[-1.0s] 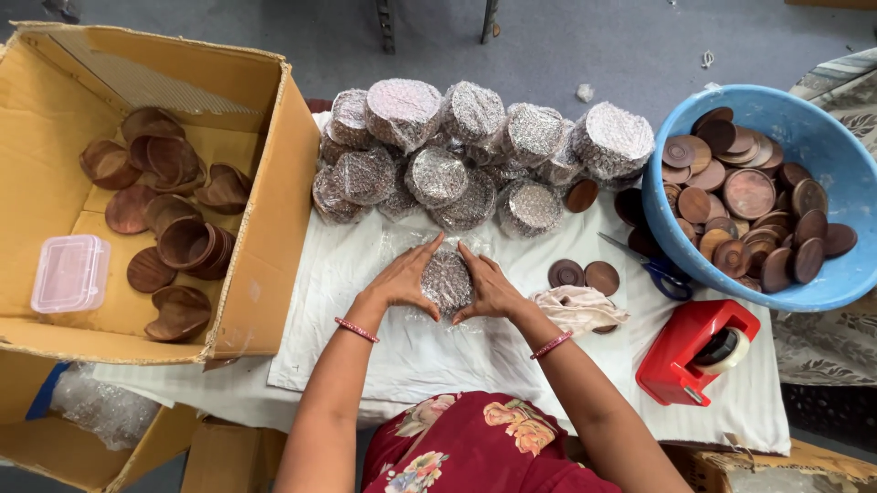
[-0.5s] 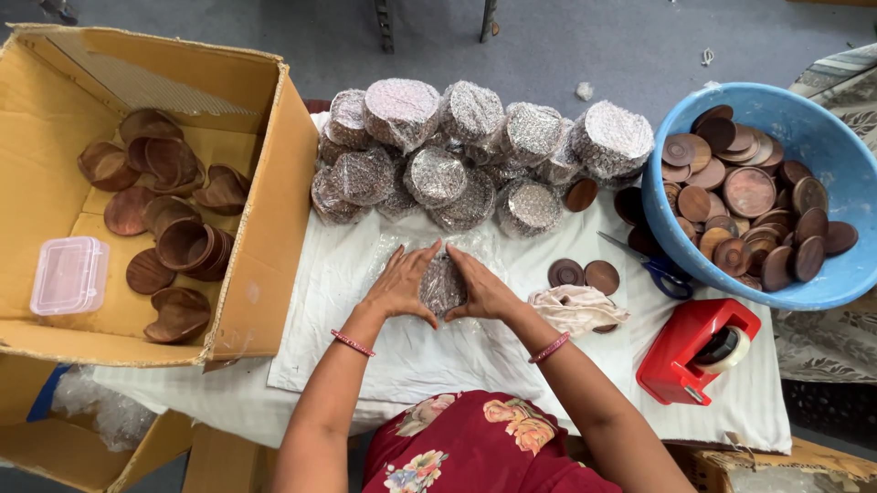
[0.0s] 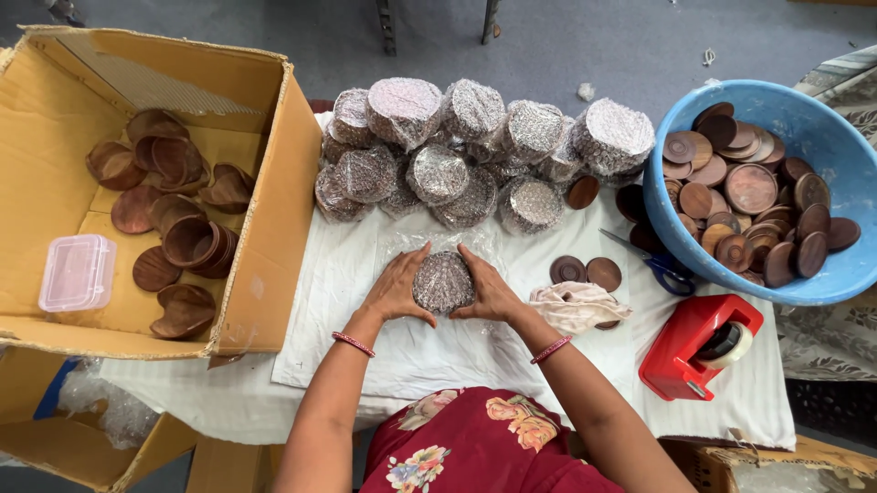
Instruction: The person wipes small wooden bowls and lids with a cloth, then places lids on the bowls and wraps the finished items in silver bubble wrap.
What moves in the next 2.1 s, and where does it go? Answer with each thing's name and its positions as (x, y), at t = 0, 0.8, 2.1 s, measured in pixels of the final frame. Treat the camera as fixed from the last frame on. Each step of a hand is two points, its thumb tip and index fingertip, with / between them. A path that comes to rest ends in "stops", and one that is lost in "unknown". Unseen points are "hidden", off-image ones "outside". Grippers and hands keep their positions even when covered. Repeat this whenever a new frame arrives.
round wooden bowl with lid: (443, 282) (476, 315) (458, 296)
bubble wrap sheet: (443, 282) (476, 314) (462, 333)
left hand: (435, 332)/(431, 245) (457, 362)/(459, 264) (469, 290)/(436, 280)
right hand: (451, 320)/(462, 243) (482, 361)/(500, 279) (473, 311)/(501, 281)

